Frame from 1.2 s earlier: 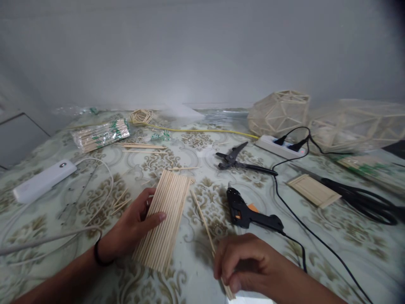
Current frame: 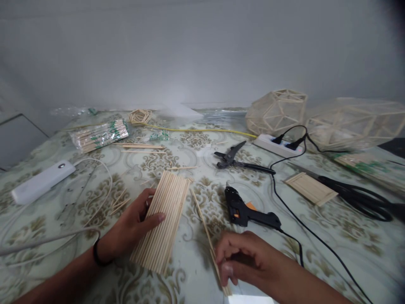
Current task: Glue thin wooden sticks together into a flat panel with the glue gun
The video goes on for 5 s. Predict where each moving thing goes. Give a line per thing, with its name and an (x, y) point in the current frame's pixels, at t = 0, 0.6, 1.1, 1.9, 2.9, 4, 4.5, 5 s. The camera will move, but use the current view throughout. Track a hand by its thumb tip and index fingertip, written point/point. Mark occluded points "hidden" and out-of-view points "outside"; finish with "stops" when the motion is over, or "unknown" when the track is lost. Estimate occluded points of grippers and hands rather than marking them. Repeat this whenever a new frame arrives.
right hand: (216, 265)/(222, 270) (213, 263)/(221, 275) (214, 268)/(220, 277) (215, 264)/(218, 269) (220, 260)/(209, 262) (217, 286)/(227, 278) (213, 271)/(223, 281) (215, 278)/(225, 281)

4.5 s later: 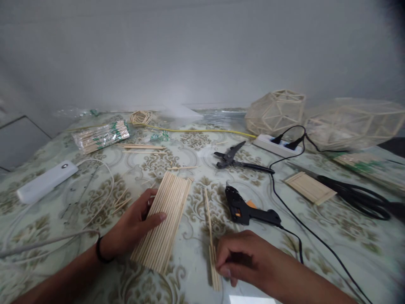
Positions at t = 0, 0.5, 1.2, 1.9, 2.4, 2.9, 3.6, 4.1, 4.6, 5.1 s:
right hand: (212, 267)/(223, 278) (215, 274)/(225, 277) (214, 271)/(224, 279) (214, 262)/(219, 275) (215, 272)/(222, 278) (215, 273)/(222, 279) (215, 267)/(221, 277) (225, 276)/(224, 280) (237, 282)/(228, 284) (232, 282)/(222, 287)

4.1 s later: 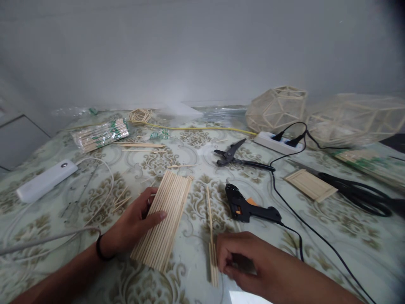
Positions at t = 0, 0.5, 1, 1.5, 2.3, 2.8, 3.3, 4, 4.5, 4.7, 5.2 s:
right hand: (225, 273)/(224, 277) (237, 279)/(228, 281) (232, 279)/(222, 284) (223, 274)/(219, 284) (230, 271)/(218, 280) (221, 271)/(214, 279) (217, 264)/(215, 276) stops

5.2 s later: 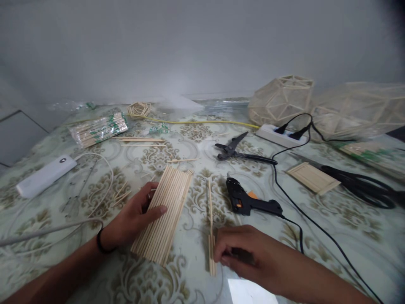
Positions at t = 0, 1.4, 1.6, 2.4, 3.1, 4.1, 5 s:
right hand: (217, 257)/(214, 268) (219, 262)/(217, 269) (223, 261)/(216, 265) (216, 263)/(213, 264) (217, 255)/(214, 262) (217, 249)/(220, 251) (216, 242)/(200, 222)

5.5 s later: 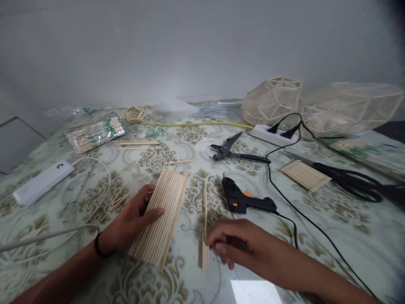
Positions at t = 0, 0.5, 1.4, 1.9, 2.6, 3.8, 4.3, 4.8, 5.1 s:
flat panel of glued wooden sticks: (160, 216) (160, 216) (160, 217) (160, 217) (160, 217) (178, 234) (178, 229) (182, 232) (183, 241)
left hand: (165, 208)/(163, 196) (165, 209)/(163, 196) (165, 209)/(163, 197) (165, 209)/(163, 196) (164, 208)/(163, 195) (165, 221)/(167, 218) (159, 210)/(162, 213) (152, 189)/(154, 197) (155, 192)/(151, 205)
right hand: (210, 243)/(209, 252) (210, 249)/(210, 255) (211, 247)/(208, 255) (211, 246)/(208, 255) (211, 245)/(208, 256) (218, 239)/(225, 262) (210, 252)/(231, 259) (210, 255)/(234, 260) (214, 263)/(241, 263)

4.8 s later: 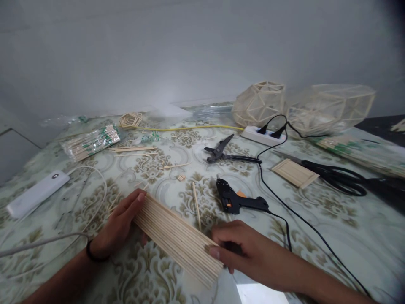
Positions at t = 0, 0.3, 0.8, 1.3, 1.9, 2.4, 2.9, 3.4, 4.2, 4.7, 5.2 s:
flat panel of glued wooden sticks: (177, 236) (179, 246) (180, 250) (177, 248) (175, 244) (177, 236) (178, 233) (178, 235) (179, 237) stops
left hand: (147, 195)/(150, 203) (150, 198)/(147, 211) (151, 196)/(148, 211) (145, 196)/(145, 214) unknown
right hand: (204, 258)/(229, 262) (208, 266)/(236, 265) (208, 269)/(238, 267) (205, 266)/(232, 264) (205, 250)/(229, 261) (206, 239)/(230, 250) (207, 230)/(226, 248) (206, 235)/(230, 248) (207, 238)/(230, 250) stops

